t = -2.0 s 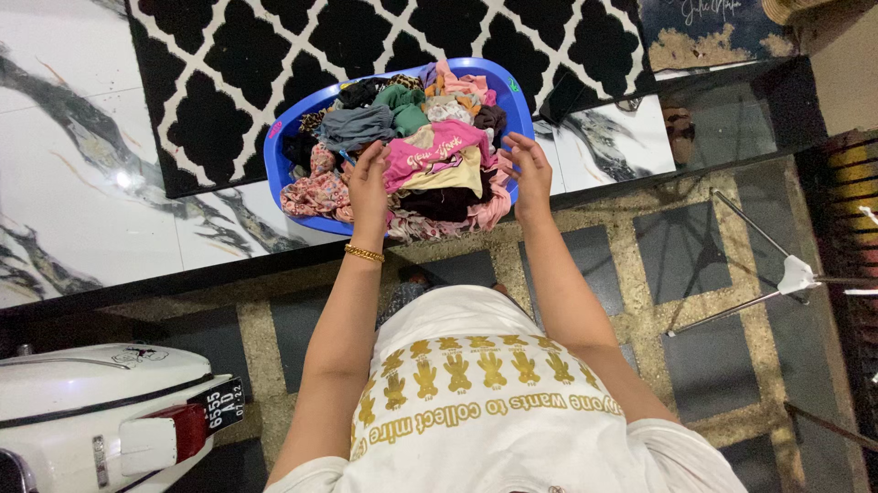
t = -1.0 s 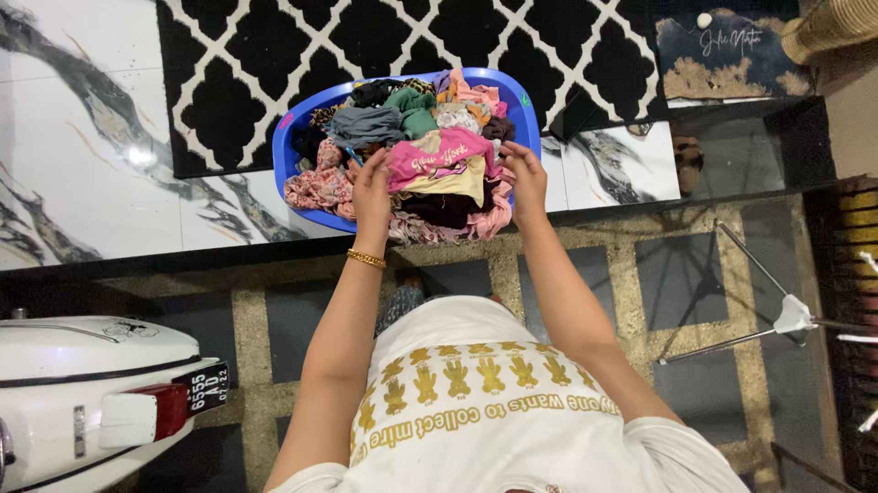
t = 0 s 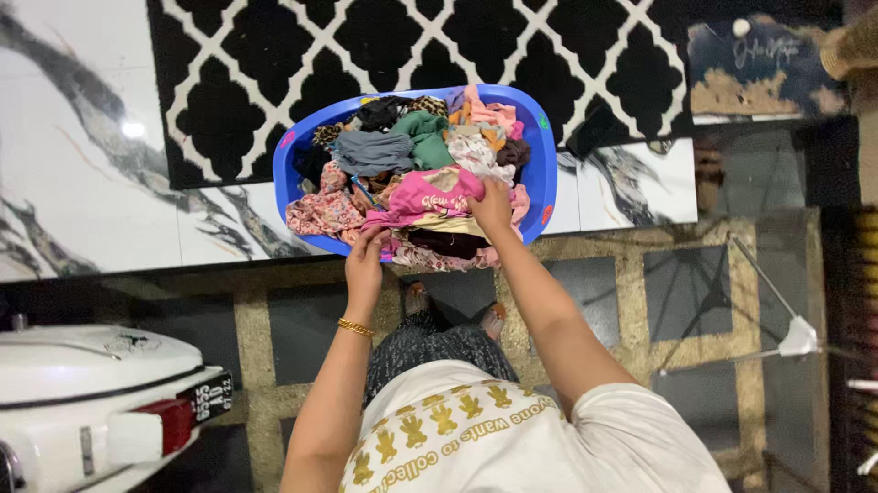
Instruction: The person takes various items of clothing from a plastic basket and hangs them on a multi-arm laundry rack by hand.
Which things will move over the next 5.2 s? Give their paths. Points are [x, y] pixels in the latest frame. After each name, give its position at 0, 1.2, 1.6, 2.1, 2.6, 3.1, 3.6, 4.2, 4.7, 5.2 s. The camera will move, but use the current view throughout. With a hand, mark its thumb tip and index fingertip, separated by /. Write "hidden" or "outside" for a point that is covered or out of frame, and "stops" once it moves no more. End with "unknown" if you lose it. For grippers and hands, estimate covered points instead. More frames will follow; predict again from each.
pink and cream child's shirt: [432, 203] [684, 403] [711, 416] [735, 440] [722, 431] [705, 434] [683, 423] [819, 422] [875, 401] outside
left hand: [376, 241]/[380, 229] [649, 299]/[633, 334] [772, 355]/[747, 353] [801, 356]/[788, 374] [776, 371]/[753, 390] [728, 393]/[717, 399] [709, 368]/[714, 370] [810, 385]/[819, 370] [838, 413]/[849, 410] outside
right hand: [468, 198]/[481, 179] [780, 448]/[784, 455] [704, 492]/[717, 486] outside outside outside [751, 474]/[740, 468] outside outside outside

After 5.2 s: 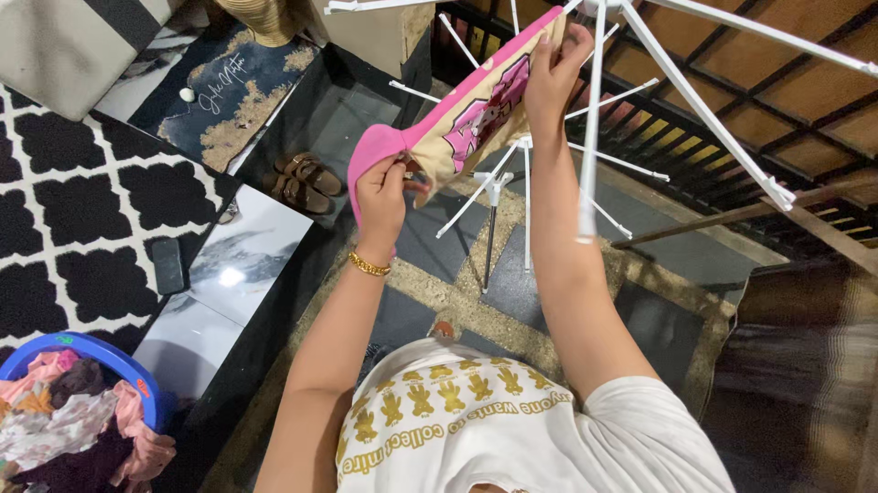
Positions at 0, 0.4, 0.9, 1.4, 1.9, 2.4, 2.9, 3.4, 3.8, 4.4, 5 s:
pink and cream child's shirt: [466, 116] [470, 109] [493, 87] [480, 92] [505, 84] [477, 106] [484, 186] stops
white garment with pink print: [58, 427] [58, 427] [58, 427] [58, 427] [58, 427] [58, 427] [58, 427] [58, 427] [158, 385] [110, 427] [160, 417]
left hand: [401, 161]/[416, 152] [400, 158]/[417, 141] [409, 115]/[448, 120] [405, 147]/[420, 152] [433, 154]/[424, 137] [384, 182]/[383, 171] [213, 326]/[213, 311] outside/[151, 485] outside [157, 482]/[163, 466] [146, 413]/[155, 393]
right hand: [550, 38]/[566, 21] [554, 55]/[566, 2] [556, 54]/outside [549, 55]/outside [398, 155]/[461, 89] [417, 143]/[489, 88] [255, 272]/[232, 240] [189, 411]/[173, 404] [200, 384]/[189, 366] [120, 385]/[119, 384] [243, 379]/[248, 380]

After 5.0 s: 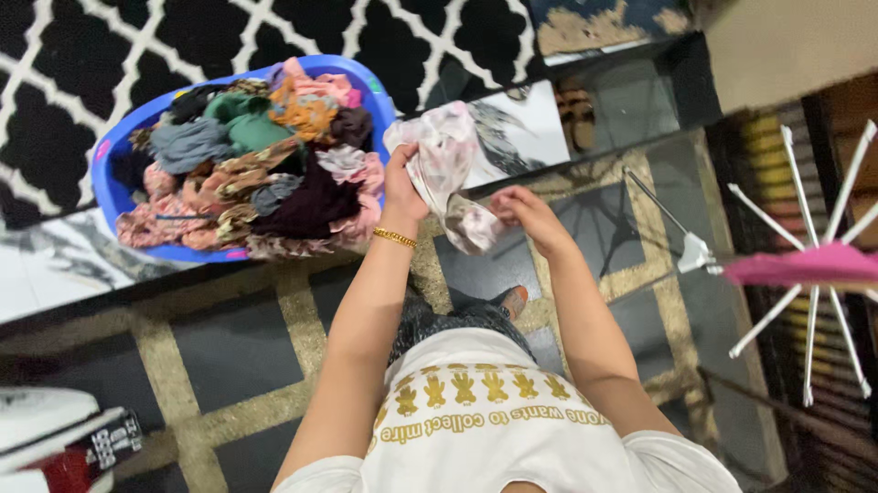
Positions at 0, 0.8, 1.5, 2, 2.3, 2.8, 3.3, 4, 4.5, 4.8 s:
white garment with pink print: [442, 164] [624, 232] [706, 335] [706, 333] [733, 326] [727, 346] [696, 323] [699, 289] [719, 292] [782, 319]
left hand: [414, 144]/[436, 137] [578, 194]/[582, 179] [638, 264]/[628, 262] [624, 281]/[630, 270] [598, 265]/[604, 256] [598, 284]/[607, 271] [564, 303]/[564, 293] [568, 295]/[570, 288] [595, 302]/[595, 293] [561, 289]/[561, 284]
right hand: [505, 200]/[494, 203] [654, 246]/[656, 240] [714, 362]/[711, 359] [704, 353]/[701, 350] [737, 358]/[734, 355] [721, 355]/[715, 353] [692, 313]/[691, 312] [710, 269]/[706, 266] [763, 267]/[752, 264] [758, 276]/[754, 272]

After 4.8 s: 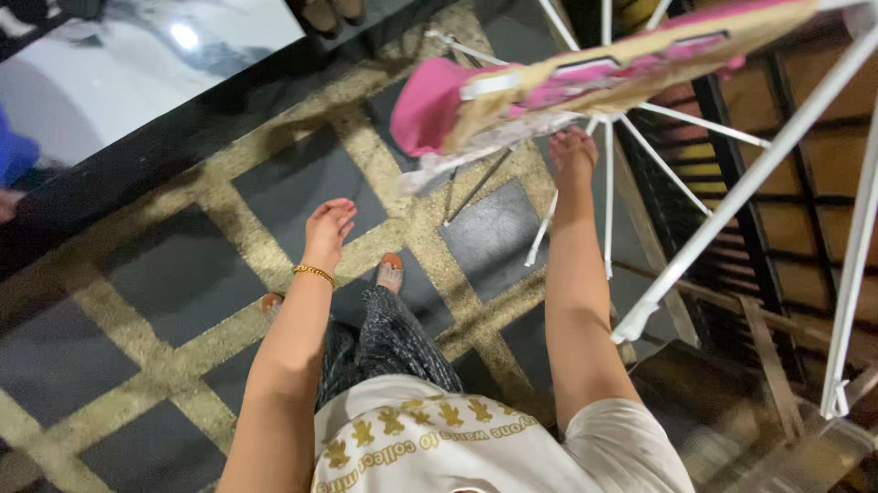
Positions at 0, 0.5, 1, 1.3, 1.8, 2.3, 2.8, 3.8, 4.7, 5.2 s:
brown patterned garment: outside outside outside outside [12, 189] outside outside [456, 263] [522, 228] [467, 222]
left hand: [344, 207]/[344, 202] [233, 225]/[228, 217] [120, 280]/[114, 275] [100, 283]/[91, 277] [97, 298]/[89, 292] [63, 281]/[55, 272] [32, 189]/[35, 182] [377, 255]/[374, 240] [441, 273]/[438, 264] [389, 240]/[387, 240]
right hand: [573, 124]/[572, 121] [410, 145]/[406, 137] [219, 165]/[212, 157] [171, 172]/[165, 165] [83, 166]/[66, 138] outside outside [534, 237]/[532, 234] [565, 226]/[565, 231] [526, 204]/[525, 201]

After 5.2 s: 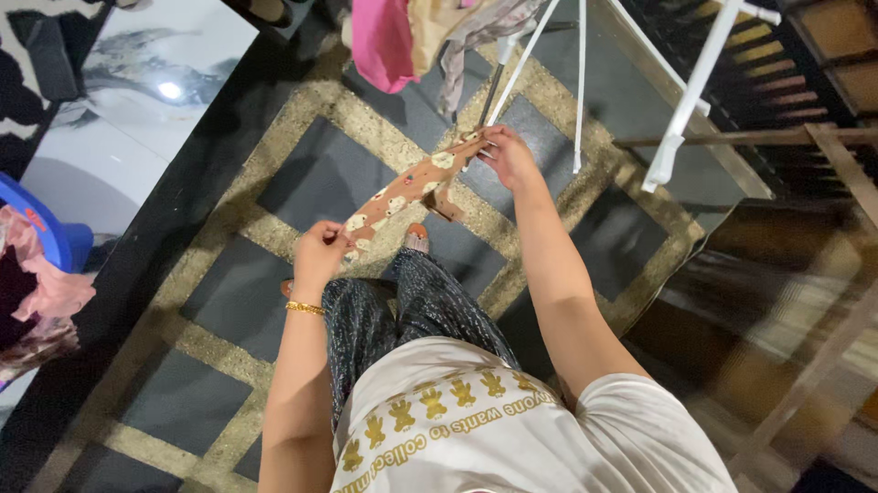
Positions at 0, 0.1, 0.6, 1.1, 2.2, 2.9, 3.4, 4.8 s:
brown patterned garment: [412, 189] [398, 183] [405, 169] [475, 111] [495, 149] stops
dark maroon garment: [14, 294] [14, 294] [14, 294] [14, 294] [14, 294] [14, 294] [73, 298] [22, 299]
left hand: [346, 233]/[346, 233] [334, 232]/[334, 230] [328, 234]/[327, 231] [422, 196]/[419, 193] [289, 222]/[282, 208] [134, 310]/[125, 307] [95, 306]/[52, 325] [36, 297]/[84, 301]
right hand: [490, 135]/[488, 131] [471, 136]/[468, 131] [470, 116]/[466, 117] [526, 47]/[525, 51] [393, 125]/[388, 104] [204, 240]/[192, 237] [243, 228]/[234, 224] [105, 240]/[105, 256]

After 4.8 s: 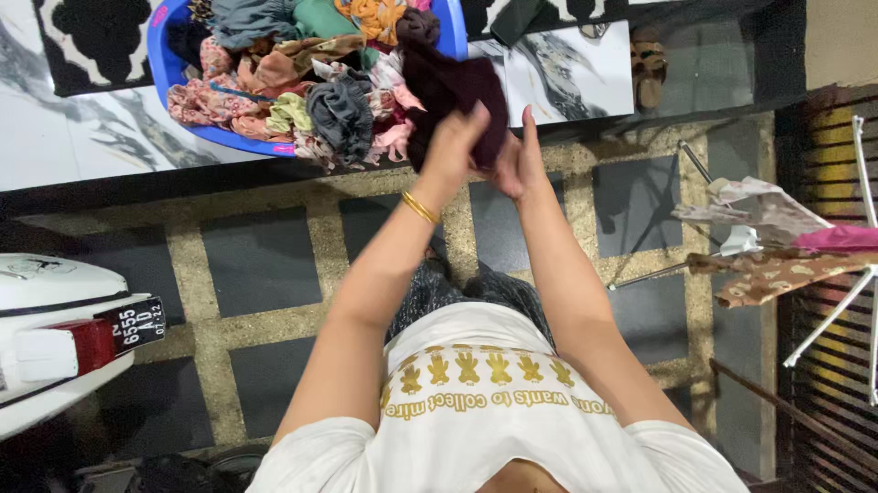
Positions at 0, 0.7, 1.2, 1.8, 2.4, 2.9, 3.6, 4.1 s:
dark maroon garment: [453, 99] [564, 166] [680, 268] [684, 357] [667, 429] [749, 446] [746, 431] [686, 475]
left hand: [482, 108]/[475, 134] [529, 142]/[516, 161] [619, 146]/[597, 168] [685, 272]/[638, 273] [667, 344]/[658, 350] [707, 400]/[704, 394] [706, 290]/[737, 275] [643, 308]/[640, 305]
right hand: [523, 114]/[489, 120] [584, 193]/[571, 186] [677, 316]/[680, 309] [620, 332]/[621, 318] [602, 467]/[601, 436] [602, 383]/[627, 371] [655, 445]/[667, 441] outside

